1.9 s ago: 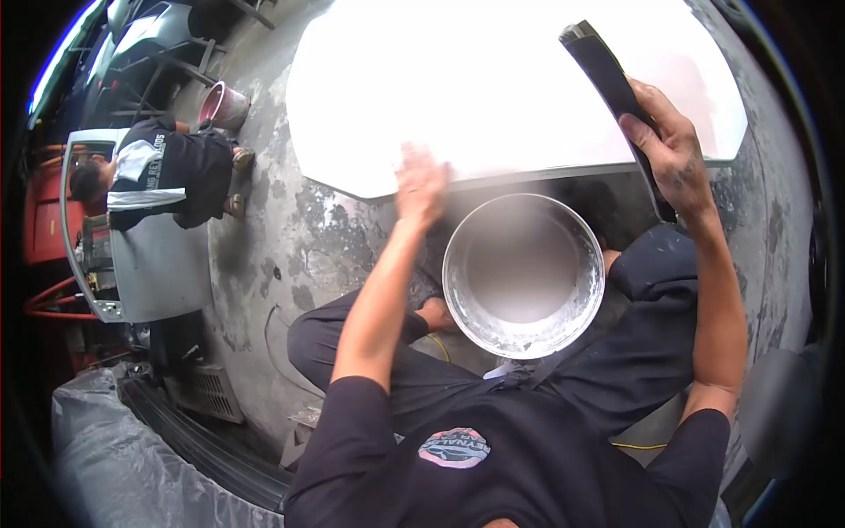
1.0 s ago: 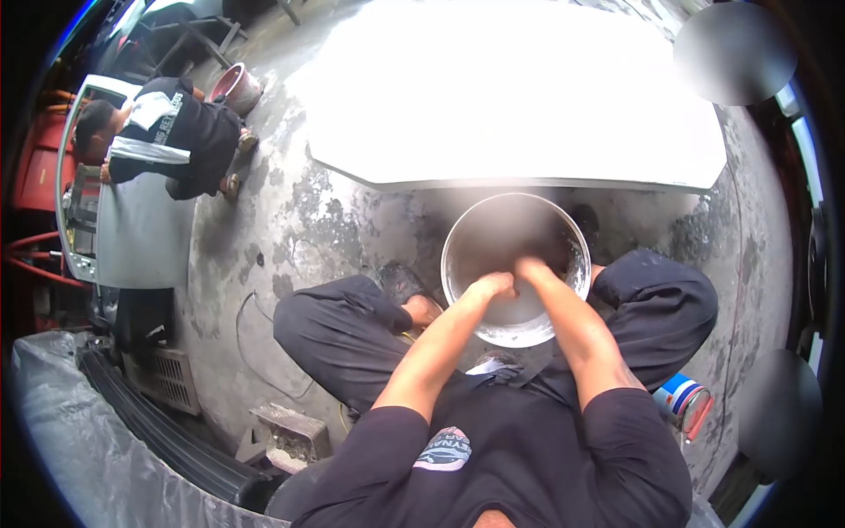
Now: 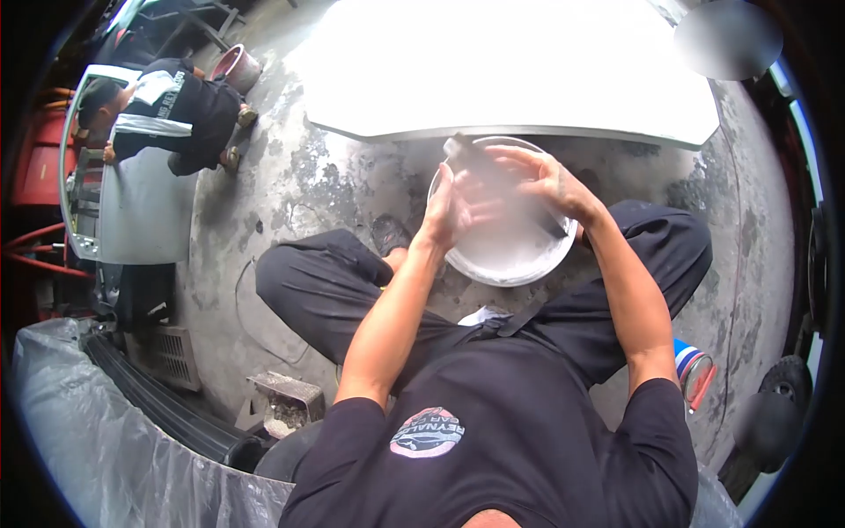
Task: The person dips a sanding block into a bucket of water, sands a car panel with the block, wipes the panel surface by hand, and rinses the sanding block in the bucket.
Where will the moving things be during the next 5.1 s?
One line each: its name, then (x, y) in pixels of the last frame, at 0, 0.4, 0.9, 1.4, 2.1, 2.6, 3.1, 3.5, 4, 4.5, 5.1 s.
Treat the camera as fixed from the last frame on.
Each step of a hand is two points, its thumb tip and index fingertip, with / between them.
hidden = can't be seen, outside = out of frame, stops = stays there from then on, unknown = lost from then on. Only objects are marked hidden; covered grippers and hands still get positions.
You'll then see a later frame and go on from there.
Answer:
sanding block wrapped in dark sandpaper: (499, 189) (491, 154) (474, 149) (476, 149) (466, 152) (461, 154) (464, 153) (454, 129) (446, 78) (413, 76) (440, 108)
left hand: (441, 164)/(474, 166) (475, 148)/(487, 129) (472, 147)/(459, 132) (453, 152)/(466, 136) (456, 143)/(446, 130) (424, 141)/(428, 122) (450, 151)/(420, 118) (429, 125)/(399, 105) (360, 142)/(358, 153) (357, 131)/(369, 133) (359, 135)/(371, 135)
right hand: (510, 193)/(488, 159) (527, 171)/(499, 144) (474, 174)/(482, 135) (472, 163)/(477, 126) (475, 166)/(467, 134) (466, 183)/(459, 141) (463, 179)/(453, 139) (443, 138)/(454, 100) (440, 93)/(419, 77) (409, 83)/(390, 75) (437, 115)/(411, 108)

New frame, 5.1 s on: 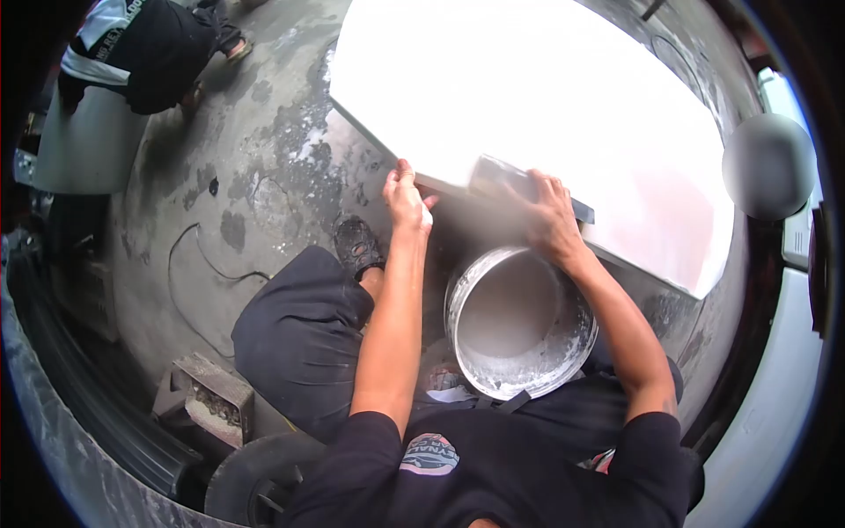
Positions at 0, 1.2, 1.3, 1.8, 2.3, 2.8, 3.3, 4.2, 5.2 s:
sanding block wrapped in dark sandpaper: (529, 194) (492, 165) (487, 125) (516, 175) (517, 178) (499, 122) (496, 150) (548, 206) (540, 134)
right hand: (518, 197)/(495, 174) (487, 173)/(458, 150) (477, 139)/(456, 110) (511, 185)/(485, 160) (508, 186)/(483, 159) (489, 131)/(469, 103) (484, 163)/(467, 131) (534, 207)/(513, 184) (535, 144)/(514, 116)

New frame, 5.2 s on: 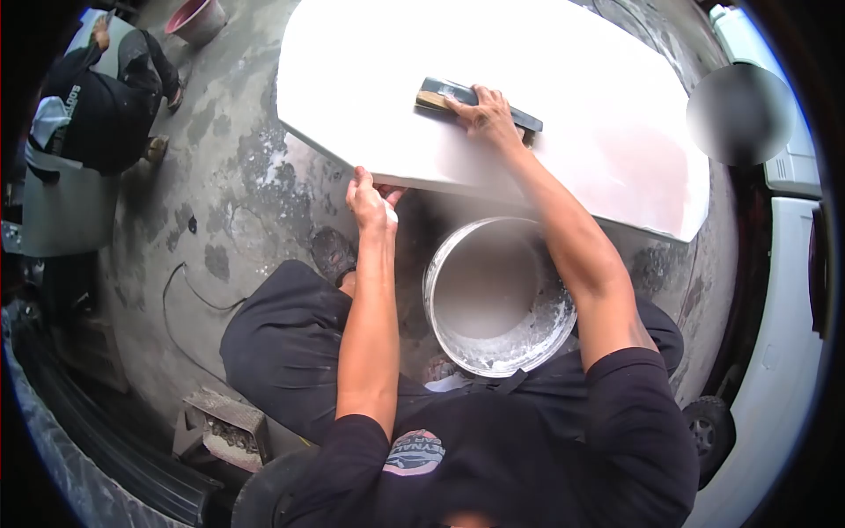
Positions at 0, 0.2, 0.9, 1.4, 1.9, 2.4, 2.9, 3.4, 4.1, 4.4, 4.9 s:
sanding block wrapped in dark sandpaper: (478, 110) (513, 177) (492, 170) (466, 154) (438, 122) (465, 172) (442, 142) (443, 119) (495, 144) (520, 180) (473, 138)
right hand: (475, 120)/(449, 99) (512, 182)/(480, 167) (486, 181)/(458, 164) (458, 163)/(431, 148) (430, 135)/(405, 115) (459, 177)/(429, 158) (431, 152)/(405, 130) (438, 135)/(415, 116) (488, 150)/(463, 133) (522, 192)/(492, 174) (468, 147)/(441, 129)

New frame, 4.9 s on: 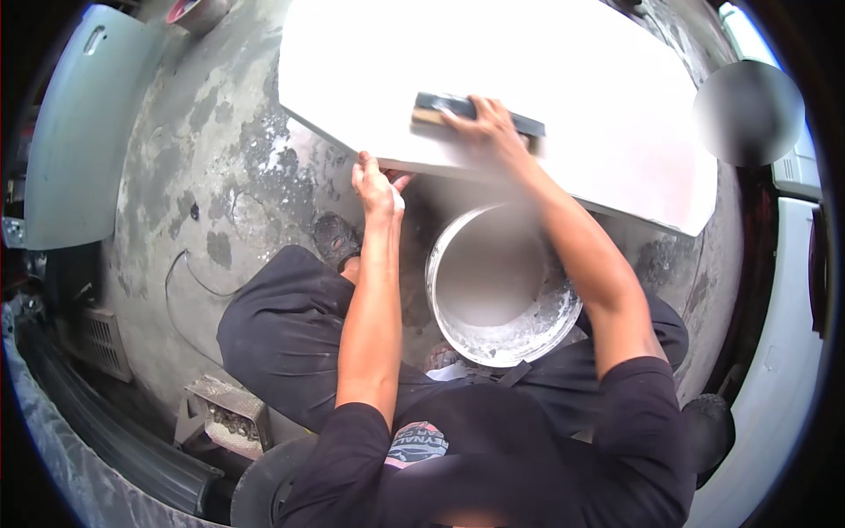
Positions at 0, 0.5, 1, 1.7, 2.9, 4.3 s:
sanding block wrapped in dark sandpaper: (478, 121) (462, 116) (480, 151) (462, 144) (490, 138) (506, 114)
right hand: (473, 130)/(445, 111) (460, 127)/(427, 105) (477, 162)/(448, 146) (463, 152)/(433, 131) (488, 149)/(458, 131) (502, 122)/(479, 97)

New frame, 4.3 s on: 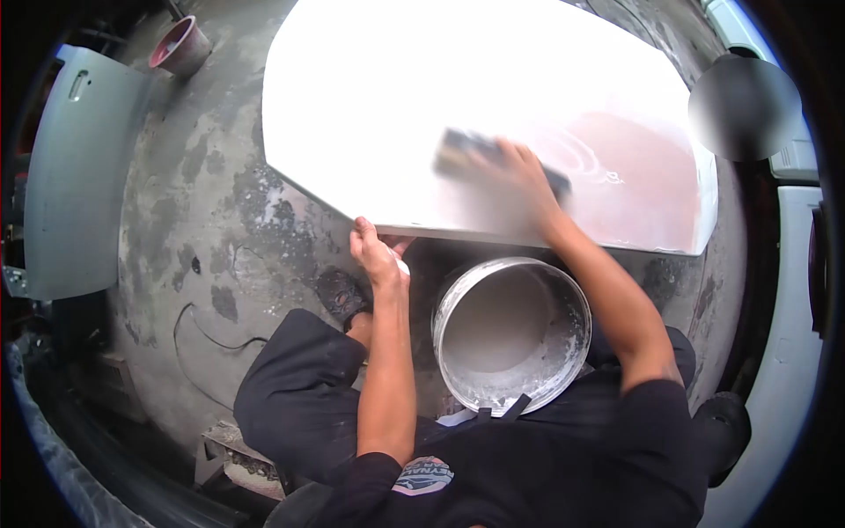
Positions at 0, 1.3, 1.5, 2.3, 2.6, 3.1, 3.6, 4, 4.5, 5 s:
sanding block wrapped in dark sandpaper: (503, 168) (455, 79) (504, 205) (455, 99) (468, 121) (448, 98) (458, 85) (494, 113) (503, 91) (507, 90)
right hand: (499, 176)/(473, 152) (446, 85)/(438, 64) (510, 217)/(486, 192) (451, 108)/(430, 84) (471, 133)/(443, 110) (446, 107)/(421, 86) (453, 90)/(436, 70) (498, 127)/(471, 101) (506, 99)/(484, 75) (505, 97)/(487, 71)

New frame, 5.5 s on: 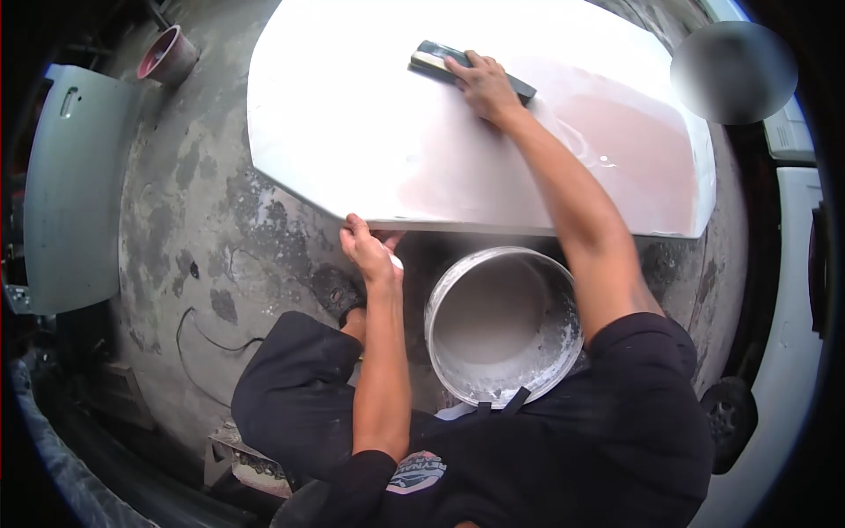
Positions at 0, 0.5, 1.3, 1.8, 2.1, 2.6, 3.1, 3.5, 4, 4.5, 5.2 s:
sanding block wrapped in dark sandpaper: (471, 75) (454, 84) (442, 106) (419, 85) (481, 190) (471, 165) (431, 116) (468, 173) (489, 160) (495, 131) (514, 130)
right hand: (462, 80)/(447, 58) (450, 90)/(430, 69) (446, 117)/(417, 94) (419, 94)/(394, 71) (491, 204)/(457, 187) (478, 173)/(446, 153) (434, 129)/(404, 105) (475, 183)/(443, 161) (501, 169)/(467, 148) (502, 144)/(471, 122) (513, 141)/(492, 118)

